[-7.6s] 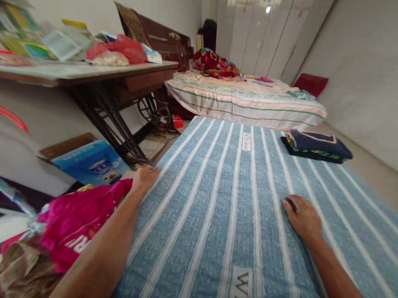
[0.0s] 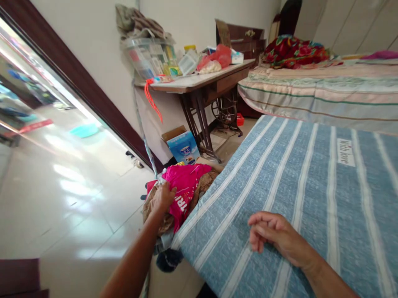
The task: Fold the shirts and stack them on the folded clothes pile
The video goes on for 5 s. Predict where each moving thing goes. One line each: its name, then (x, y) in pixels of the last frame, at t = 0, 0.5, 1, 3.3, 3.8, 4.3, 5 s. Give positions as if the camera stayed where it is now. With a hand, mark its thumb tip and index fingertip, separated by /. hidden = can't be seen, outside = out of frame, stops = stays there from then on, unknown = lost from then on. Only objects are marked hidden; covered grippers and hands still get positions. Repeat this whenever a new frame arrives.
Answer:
bright pink T-shirt: (184, 186) (184, 185) (183, 188) outside outside outside outside

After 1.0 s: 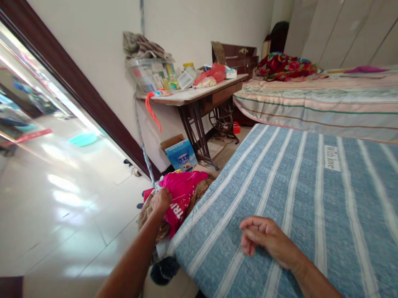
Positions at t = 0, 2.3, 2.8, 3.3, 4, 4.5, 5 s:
bright pink T-shirt: (179, 194) (378, 238) outside outside (381, 262) (344, 247) (376, 262)
left hand: (169, 195)/(169, 196) (289, 213)/(272, 217) (284, 196)/(271, 196) (283, 177)/(277, 173) (310, 237)/(296, 215) (297, 260)/(297, 232) (273, 232)/(279, 220)

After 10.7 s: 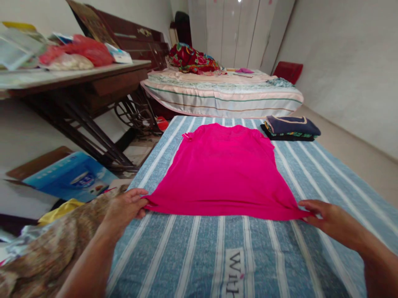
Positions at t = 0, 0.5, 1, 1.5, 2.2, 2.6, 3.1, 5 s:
bright pink T-shirt: (225, 171) (227, 170) (227, 171) (229, 171) (226, 162) (229, 179) (233, 179) (229, 179)
right hand: (303, 214)/(294, 206) (233, 217)/(228, 217) (233, 210)/(232, 216) (235, 213)/(232, 217) (243, 192)/(240, 191) (238, 232)/(235, 241) (239, 235)/(235, 242) (238, 234)/(237, 244)

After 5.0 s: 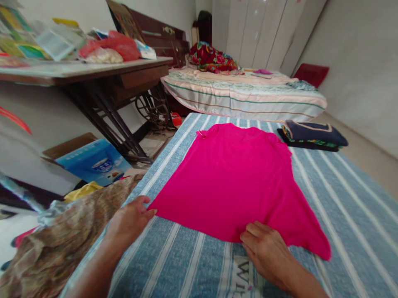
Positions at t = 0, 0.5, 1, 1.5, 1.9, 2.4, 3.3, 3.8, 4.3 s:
bright pink T-shirt: (241, 180) (239, 177) (235, 177) (229, 180) (228, 179) (229, 179) (230, 176) (230, 173) (233, 172)
left hand: (155, 208)/(150, 203) (234, 223)/(242, 212) (244, 229)/(253, 211) (247, 227)/(253, 208) (246, 227)/(252, 208) (246, 225)/(252, 208) (246, 224)/(252, 207) stops
right hand: (247, 240)/(246, 250) (247, 241)/(244, 247) (246, 242)/(247, 250) (305, 194)/(302, 197) (298, 195)/(298, 200) (298, 193)/(296, 197) (313, 186)/(310, 190) (305, 198)/(305, 203) (329, 212)/(331, 206)

